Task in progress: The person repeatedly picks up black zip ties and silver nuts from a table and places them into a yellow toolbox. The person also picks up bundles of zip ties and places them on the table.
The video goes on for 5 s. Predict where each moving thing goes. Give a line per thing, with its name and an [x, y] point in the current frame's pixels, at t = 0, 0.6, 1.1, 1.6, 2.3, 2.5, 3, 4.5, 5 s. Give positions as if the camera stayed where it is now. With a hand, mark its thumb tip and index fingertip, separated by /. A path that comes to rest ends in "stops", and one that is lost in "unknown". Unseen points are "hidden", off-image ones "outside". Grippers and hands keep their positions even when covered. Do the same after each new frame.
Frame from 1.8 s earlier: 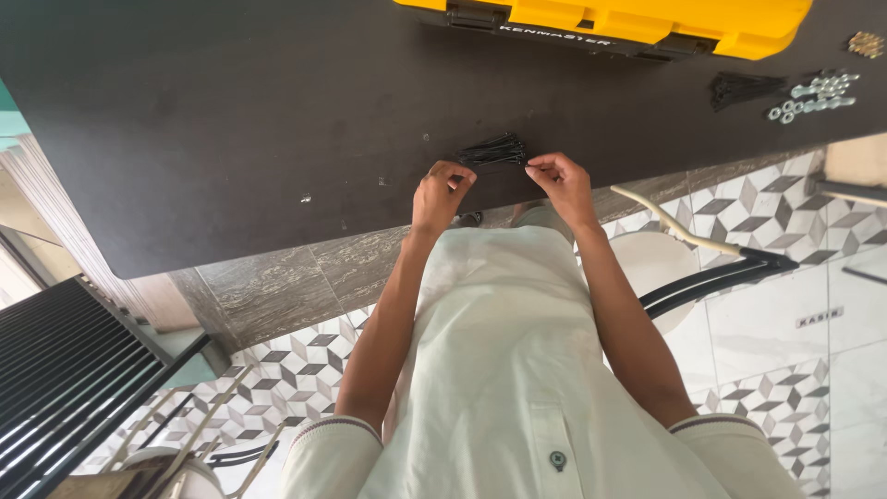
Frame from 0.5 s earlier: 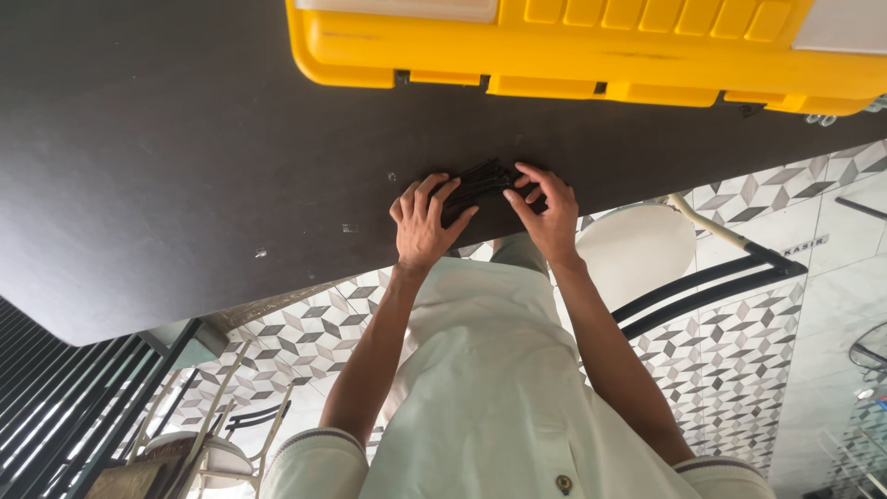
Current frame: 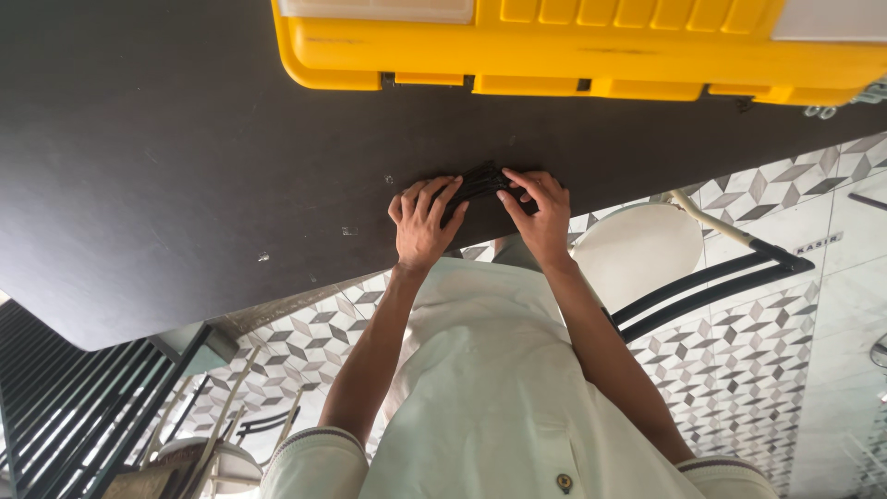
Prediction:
bundle of black zip ties: [480, 183] [474, 184] [427, 177] stops
black zip tie: hidden hidden outside outside outside outside outside [455, 202] [443, 178]
left hand: [465, 204]/[456, 180] [457, 209]/[455, 188] [430, 232]/[426, 214] [766, 150]/[769, 130] outside outside [834, 17]/[809, 12] [415, 236]/[412, 230] [407, 204]/[403, 199]
right hand: [497, 195]/[505, 173] [499, 207]/[513, 164] [591, 206]/[580, 184] [876, 19]/outside outside outside outside [486, 217]/[486, 207] [469, 185]/[472, 176]

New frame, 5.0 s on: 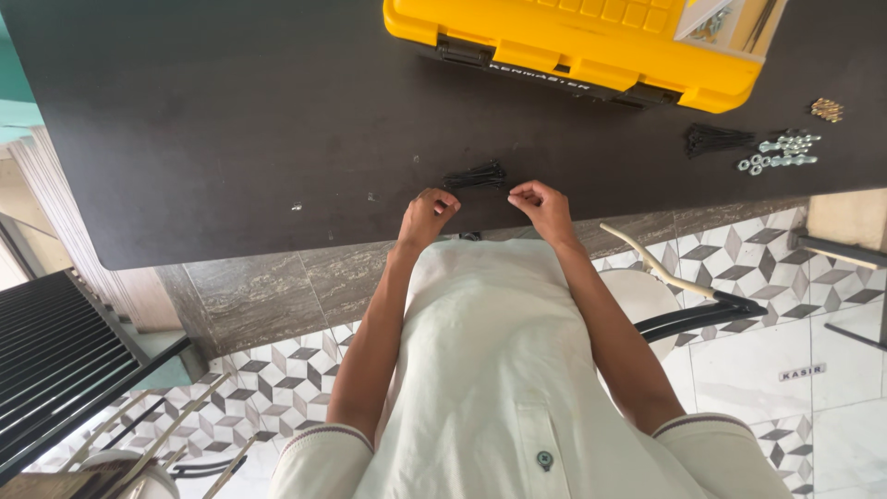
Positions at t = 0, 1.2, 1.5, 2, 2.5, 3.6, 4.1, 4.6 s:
bundle of black zip ties: [475, 176] [482, 181] [484, 180] [484, 176] [481, 173] [458, 184] stops
black zip tie: [758, 26] [758, 26] [758, 26] [758, 26] [758, 26] [758, 26] [758, 26] outside
left hand: [456, 206]/[453, 204] [469, 202]/[464, 168] [467, 198]/[467, 169] [467, 191]/[469, 172] [465, 189]/[462, 169] [781, 41]/[781, 34] [750, 25]/[744, 14] [764, 24]/[760, 10]
right hand: [509, 198]/[512, 193] [501, 199]/[507, 164] [498, 200]/[501, 163] [501, 192]/[501, 165] [512, 197]/[525, 159] outside outside outside

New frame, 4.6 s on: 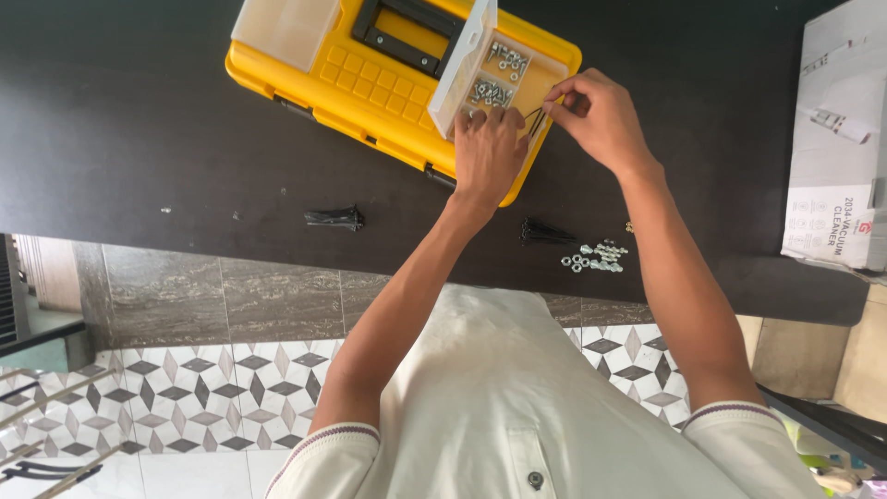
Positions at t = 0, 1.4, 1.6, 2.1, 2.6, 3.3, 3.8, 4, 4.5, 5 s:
bundle of black zip ties: [334, 218] [334, 218] [334, 218] [334, 218] [334, 218] [334, 218] [326, 224] [331, 222] [344, 222] [352, 221]
black zip tie: [528, 116] [414, 270] [394, 275] [333, 258] [326, 238] [329, 225] hidden hidden hidden hidden
left hand: [524, 138]/[518, 126] [382, 287]/[383, 284] [358, 288]/[360, 285] [290, 266]/[291, 261] [292, 241]/[296, 239] [296, 226]/[294, 223] [308, 233]/[305, 207] [312, 232]/[312, 208] [324, 229]/[329, 212] [324, 231]/[328, 210]
right hand: [546, 109]/[552, 100] [437, 269]/[441, 260] [417, 273]/[419, 267] [357, 259]/[362, 254] [340, 243]/[345, 239] [342, 227]/[350, 224] [323, 238]/[320, 206] [322, 233]/[319, 205] [335, 230]/[332, 211] [339, 231]/[342, 201]

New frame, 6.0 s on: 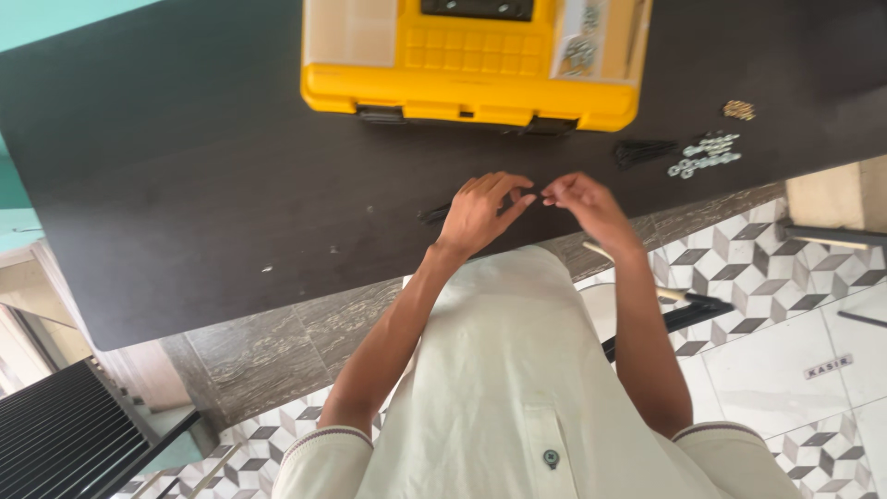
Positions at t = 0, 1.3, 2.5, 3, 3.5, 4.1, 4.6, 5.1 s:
bundle of black zip ties: [445, 211] [445, 211] [445, 211] [445, 211] [445, 211] [467, 212] stops
black zip tie: [633, 40] outside [727, 5] [596, 176] [462, 210] [448, 199] hidden hidden
left hand: [531, 202]/[526, 187] [621, 48]/[621, 34] [708, 32]/[694, 2] [579, 192]/[571, 183] [454, 226]/[449, 223] [443, 218]/[439, 211] [447, 223]/[438, 196] [444, 215]/[443, 199]
right hand: [559, 187]/[551, 190] outside outside [608, 168]/[611, 145] [489, 209]/[490, 200] [476, 211]/[477, 193] [464, 219]/[459, 182] [467, 213]/[459, 195]

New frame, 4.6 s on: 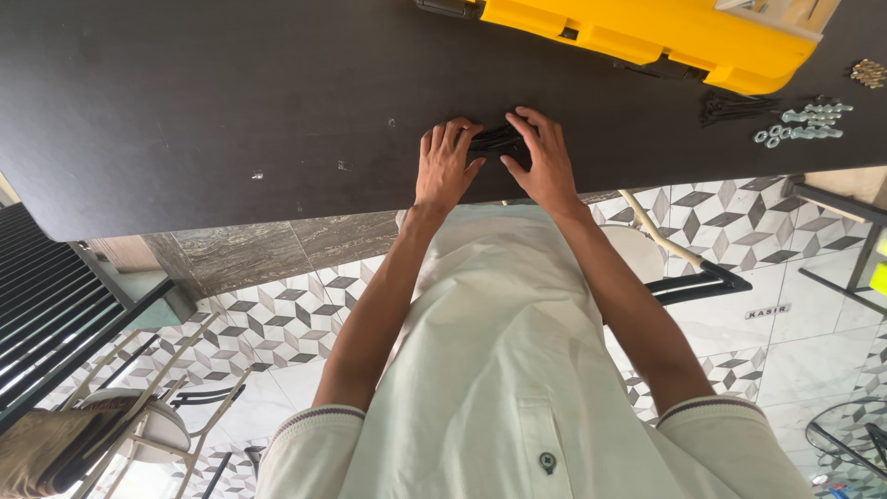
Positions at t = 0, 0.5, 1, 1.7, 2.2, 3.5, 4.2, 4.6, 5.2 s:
black zip tie: outside outside outside outside outside outside outside outside [736, 144]
left hand: [481, 160]/[477, 127] [478, 151]/[481, 131] [479, 151]/[482, 129] [474, 150]/[479, 119] [584, 130]/[576, 119] outside outside outside [749, 186]/[733, 179]
right hand: [503, 161]/[508, 116] [506, 153]/[503, 130] [511, 153]/[512, 124] [539, 162]/[554, 130] [658, 147]/[640, 149] outside outside outside [814, 144]/[825, 127]

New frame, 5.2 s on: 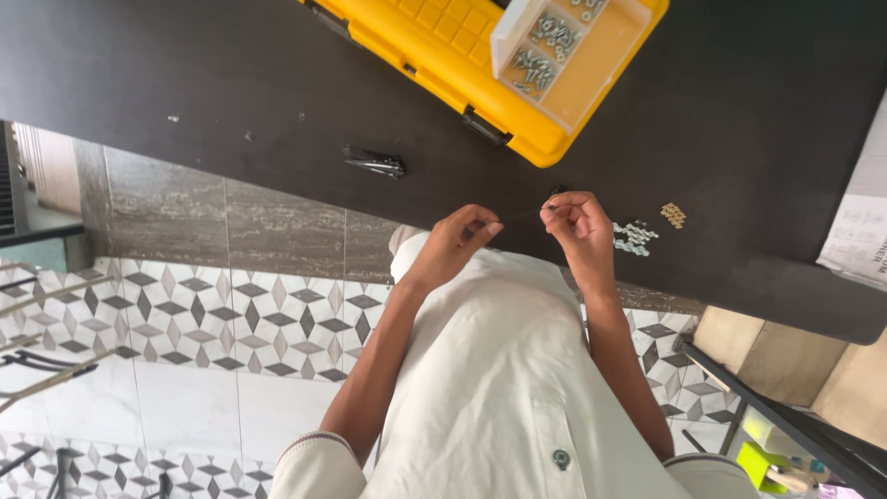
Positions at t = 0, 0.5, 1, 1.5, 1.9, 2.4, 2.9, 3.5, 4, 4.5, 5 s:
bundle of black zip ties: [374, 162] [374, 162] [374, 162] [374, 162] [374, 162] [396, 165] [396, 167] [396, 160] [381, 150] [369, 145] [369, 145]
black zip tie: [523, 215] [484, 241] [437, 230] [394, 194] [398, 171] hidden hidden hidden hidden hidden hidden
left hand: [497, 230]/[494, 226] [451, 243]/[456, 245] [402, 235]/[404, 234] [358, 186]/[358, 187] [367, 159]/[366, 159] [372, 162]/[373, 152] [384, 172]/[390, 154] [384, 170]/[388, 152] [386, 159]/[387, 139] [412, 151]/[408, 135] [521, 110]/[518, 88]
right hand: [545, 214]/[554, 204] [508, 243]/[511, 238] [462, 228]/[464, 221] [416, 200]/[421, 193] [416, 178]/[422, 175] [414, 178]/[424, 163] [406, 183]/[409, 162] [410, 179]/[417, 153] [426, 187]/[442, 174] [457, 180]/[450, 180] [547, 118]/[546, 113]

